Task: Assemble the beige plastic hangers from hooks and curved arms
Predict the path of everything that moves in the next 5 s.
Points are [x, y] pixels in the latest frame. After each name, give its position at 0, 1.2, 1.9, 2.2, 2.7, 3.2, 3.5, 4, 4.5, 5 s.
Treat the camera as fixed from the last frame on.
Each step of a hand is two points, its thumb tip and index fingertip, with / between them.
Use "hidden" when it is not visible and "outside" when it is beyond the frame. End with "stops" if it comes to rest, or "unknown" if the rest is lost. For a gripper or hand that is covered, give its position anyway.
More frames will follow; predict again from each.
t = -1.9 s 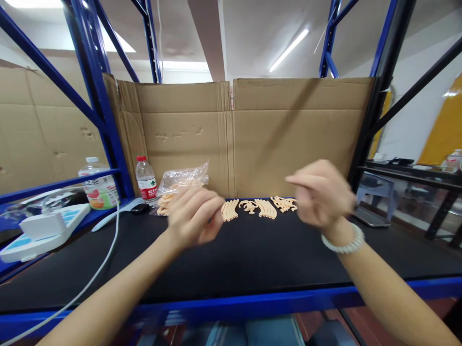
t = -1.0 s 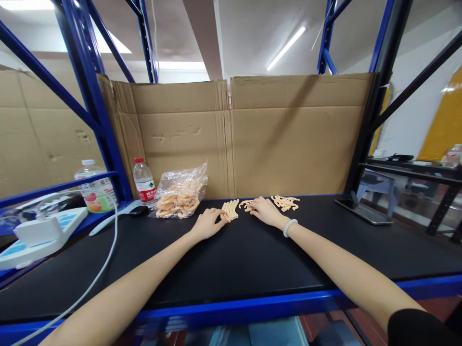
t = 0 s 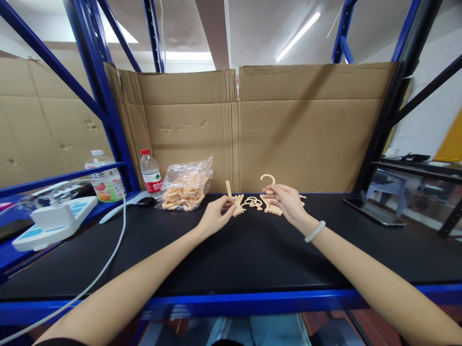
beige curved hanger arm: [230, 194] [229, 203] [234, 201] [232, 203] [229, 209] [232, 211] [234, 211] [236, 209] stops
beige hanger hook: [269, 179] [247, 219] [252, 214] [251, 213] [258, 211] [256, 213] [256, 215] [258, 213] [257, 206] [252, 205]
left hand: [235, 206]/[235, 206] [240, 220]/[245, 212] [253, 218]/[250, 216] [252, 216]/[248, 215] [251, 221]/[244, 215] [252, 224]/[249, 218] [252, 226]/[250, 220] [256, 226]/[252, 222] [254, 219]/[250, 218] [254, 220]/[251, 221]
right hand: [270, 186]/[267, 190] [246, 230]/[246, 229] [250, 221]/[250, 222] [250, 223]/[250, 224] [252, 220]/[255, 219] [253, 221]/[254, 220] [253, 223]/[253, 221] [250, 223]/[253, 222] [252, 213]/[255, 219] [263, 198]/[260, 203]

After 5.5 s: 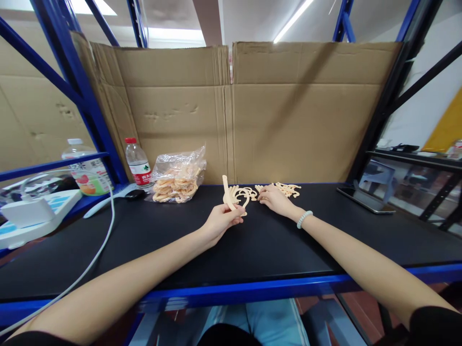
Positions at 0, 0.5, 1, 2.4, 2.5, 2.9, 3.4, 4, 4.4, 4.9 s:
beige curved hanger arm: [228, 197] [227, 195] [225, 194] [225, 197] [224, 197] [222, 193] [217, 195] [234, 218] stops
beige hanger hook: [245, 195] [244, 194] [242, 193] [238, 198] [238, 198] [236, 189] [238, 185] [249, 205] stops
beige curved hanger arm: [260, 190] [263, 190] [245, 183] [253, 196] [251, 194] [253, 188] [259, 203] [269, 216] stops
left hand: [248, 210]/[244, 211] [247, 208]/[243, 208] [246, 207]/[243, 206] [245, 212]/[236, 207] [244, 211]/[236, 207] [244, 205]/[236, 204] [230, 198]/[225, 197] [228, 221]/[225, 221] stops
right hand: [261, 200]/[258, 203] [263, 183]/[260, 186] [257, 187]/[253, 190] [244, 214]/[246, 211] [242, 214]/[246, 212] [241, 207]/[247, 207] [269, 202]/[272, 198] [277, 219]/[278, 216] [279, 217]/[280, 213] [281, 216]/[281, 213]

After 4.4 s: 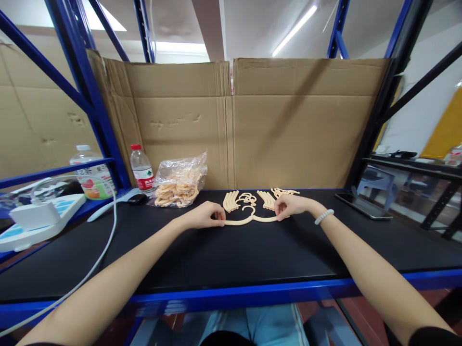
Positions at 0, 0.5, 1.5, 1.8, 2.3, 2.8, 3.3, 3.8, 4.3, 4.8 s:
left hand: [226, 225]/[224, 226] [225, 225]/[224, 224] [222, 225]/[223, 224] [222, 225]/[223, 225] [221, 224]/[222, 224] [220, 222]/[220, 222] [220, 221]/[219, 222] [216, 213]/[218, 212] [219, 209]/[221, 207] [221, 203]/[219, 204]
right hand: [278, 222]/[279, 218] [280, 221]/[280, 218] [284, 222]/[283, 219] [285, 222]/[284, 221] [286, 223]/[286, 221] [284, 222]/[284, 220] [282, 221]/[283, 219] [278, 200]/[281, 203] [267, 196]/[264, 196] [253, 199]/[252, 199]

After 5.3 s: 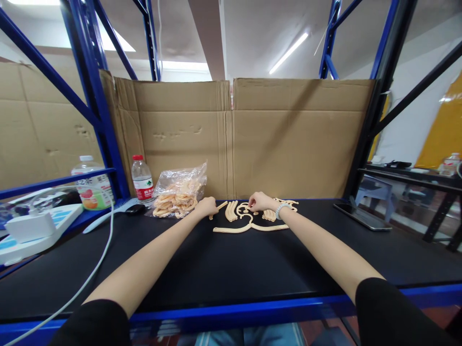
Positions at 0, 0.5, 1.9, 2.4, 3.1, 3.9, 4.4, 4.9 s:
beige curved hanger arm: [218, 208] [221, 214] [227, 239] [225, 232] [226, 222] [226, 223] [222, 220] [221, 223]
beige hanger hook: [249, 207] [258, 202] [254, 224] [256, 220] [250, 218] [247, 221] [241, 215] [243, 218]
beige curved hanger arm: [262, 210] [262, 210] [262, 210] [262, 210] [262, 210] [262, 207] [261, 201] [256, 200]
left hand: [214, 213]/[216, 212] [233, 221]/[226, 218] [245, 245]/[239, 246] [245, 241]/[237, 241] [247, 239]/[240, 232] [247, 236]/[244, 232] [243, 233]/[240, 228] [245, 238]/[242, 234]
right hand: [253, 210]/[250, 209] [253, 218]/[256, 215] [247, 243]/[251, 241] [247, 239]/[254, 235] [245, 231]/[245, 231] [264, 216]/[260, 216] [264, 202]/[259, 201] [259, 216]/[260, 202]

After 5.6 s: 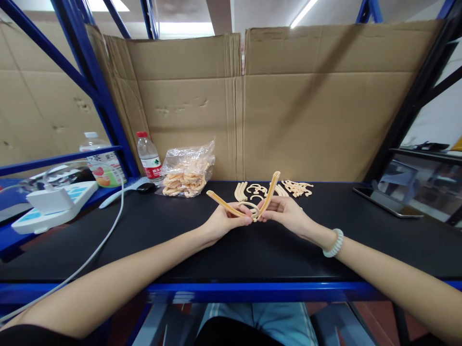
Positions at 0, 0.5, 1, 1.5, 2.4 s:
beige curved hanger arm: [228, 207] [227, 208] [225, 202] [224, 199] [239, 210]
beige hanger hook: [250, 206] [249, 213] [256, 202] [256, 191] [259, 199]
beige curved hanger arm: [269, 196] [269, 196] [264, 192] [271, 199] [282, 215]
left hand: [254, 222]/[250, 217] [255, 222]/[253, 218] [252, 214]/[250, 211] [247, 206]/[244, 205] [235, 212]/[234, 206]
right hand: [259, 215]/[257, 209] [258, 216]/[257, 212] [254, 216]/[256, 210] [267, 200]/[270, 192] [296, 215]/[296, 212]

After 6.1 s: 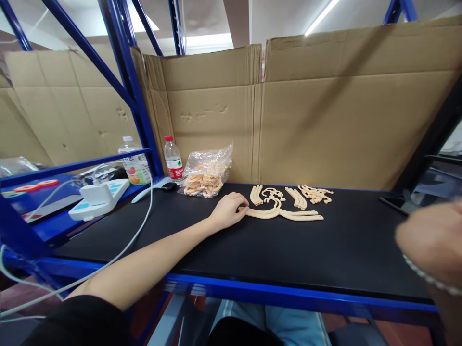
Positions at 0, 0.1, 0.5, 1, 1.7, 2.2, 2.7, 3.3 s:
beige curved hanger arm: [251, 195] [251, 195] [251, 195] [251, 195] [247, 190] [252, 189] [257, 194] [258, 201]
beige hanger hook: hidden hidden hidden hidden [270, 185] [279, 177] [289, 188] [285, 194]
left hand: [247, 208]/[248, 208] [247, 207]/[248, 207] [244, 198]/[245, 195] [247, 188]/[250, 187] [245, 193]/[247, 187] [254, 191]/[253, 187] [261, 199]/[257, 195] [265, 207]/[262, 202]

